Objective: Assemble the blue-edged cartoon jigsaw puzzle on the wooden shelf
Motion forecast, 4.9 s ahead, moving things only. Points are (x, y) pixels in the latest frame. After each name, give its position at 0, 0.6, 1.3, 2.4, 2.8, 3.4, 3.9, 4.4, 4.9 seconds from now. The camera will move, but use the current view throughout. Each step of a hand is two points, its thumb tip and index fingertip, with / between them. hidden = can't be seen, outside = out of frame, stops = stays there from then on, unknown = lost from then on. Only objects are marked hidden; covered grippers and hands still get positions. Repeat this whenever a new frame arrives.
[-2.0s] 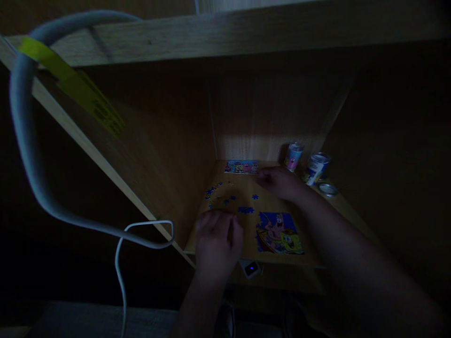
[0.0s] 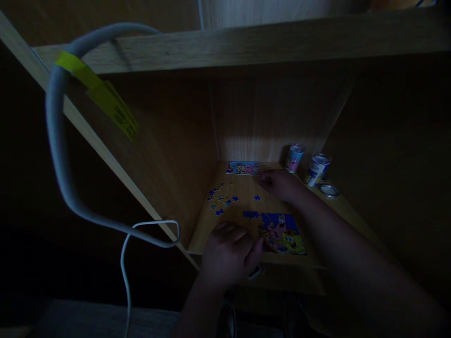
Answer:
blue puzzle piece: (257, 198) (257, 198) (256, 198) (257, 194) (257, 193) (242, 207) (259, 204) (259, 206) hidden
blue puzzle piece: (219, 212) (219, 212) (219, 212) (219, 212) (219, 215) (238, 211) hidden hidden hidden
left hand: (258, 237)/(251, 252) (249, 246)/(243, 266) (247, 245)/(242, 267) (214, 216)/(218, 218) (217, 218)/(219, 219) (234, 213)/(236, 217) (259, 226)/(262, 220) (257, 227)/(258, 228) (257, 227)/(258, 228)
right hand: (260, 182)/(261, 185) (261, 184)/(261, 187) (257, 201)/(257, 199) (258, 195)/(258, 196) (257, 194)/(258, 195) (245, 213)/(243, 210) (258, 203)/(259, 205) (260, 214)/(262, 215) (258, 215)/(261, 214)

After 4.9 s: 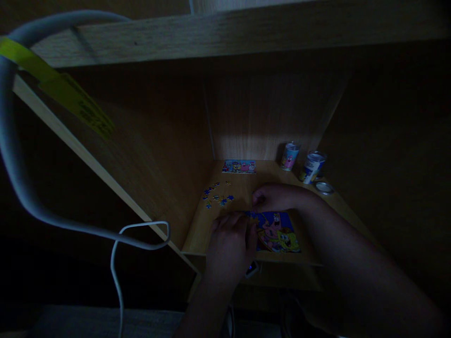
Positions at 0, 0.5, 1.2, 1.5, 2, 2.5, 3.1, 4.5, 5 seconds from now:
partly assembled cartoon jigsaw puzzle: (277, 232) (277, 232) (277, 232) (277, 232) (277, 232) (278, 231) (276, 226) stops
left hand: (251, 227)/(253, 227) (253, 227)/(254, 226) (255, 229)/(256, 224) (256, 231)/(257, 222) (265, 238)/(264, 220) (271, 250)/(271, 234) (267, 240)/(269, 223) (257, 228)/(259, 235) unknown
right hand: (253, 215)/(256, 214) (254, 215)/(256, 213) (254, 207)/(259, 208) (254, 200)/(260, 204) (255, 205)/(272, 215) (255, 195)/(254, 193) (250, 192)/(248, 189) (245, 191)/(244, 191) (252, 187)/(250, 188)

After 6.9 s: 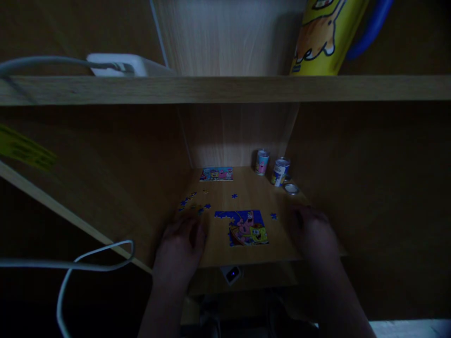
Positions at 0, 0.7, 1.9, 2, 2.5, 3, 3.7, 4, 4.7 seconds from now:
blue puzzle piece: (234, 195) (234, 195) (232, 194) (223, 202) (215, 222) stops
left hand: (199, 227)/(199, 223) (231, 222)/(233, 214) (233, 195)/(232, 195) (224, 205)/(222, 205) (211, 225)/(213, 227) (209, 226)/(212, 226) (214, 223)/(210, 220) (212, 224)/(212, 225) (196, 225)/(207, 216)
right hand: (297, 215)/(292, 212) (278, 219)/(272, 215) (276, 220)/(272, 220) (277, 219)/(272, 219) (274, 219)/(271, 218) stops

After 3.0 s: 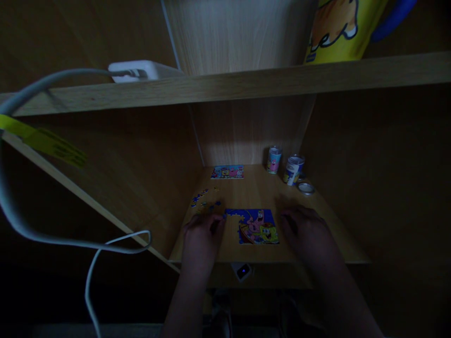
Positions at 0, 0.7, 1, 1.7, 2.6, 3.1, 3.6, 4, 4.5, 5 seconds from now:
left hand: (219, 222)/(222, 222) (223, 219)/(220, 216) (222, 220)/(222, 221) (207, 220)/(217, 212) (216, 220)/(220, 217) (223, 222)/(224, 222) (224, 222)/(222, 225) (223, 220)/(222, 222) stops

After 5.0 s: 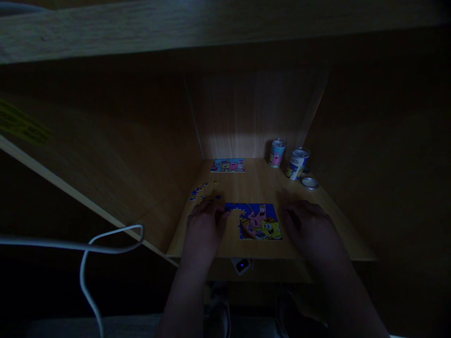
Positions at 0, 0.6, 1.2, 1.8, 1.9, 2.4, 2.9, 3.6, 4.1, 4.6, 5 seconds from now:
right hand: (287, 215)/(284, 213) (287, 214)/(285, 213) (287, 215)/(285, 214) (288, 214)/(285, 213) (287, 215)/(284, 212) (256, 224)/(252, 222) (244, 233)/(236, 219) (239, 235)/(234, 214) (236, 239)/(231, 215) stops

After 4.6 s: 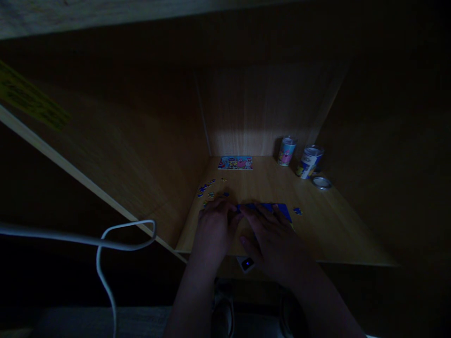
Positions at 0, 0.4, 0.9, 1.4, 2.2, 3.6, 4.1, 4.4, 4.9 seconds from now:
left hand: (236, 216)/(237, 214) (238, 215)/(237, 215) (237, 216)/(238, 218) (233, 210)/(239, 209) (239, 216)/(239, 212) (238, 216)/(237, 215) (238, 214)/(237, 212) (238, 214)/(236, 212) (217, 208)/(225, 203)

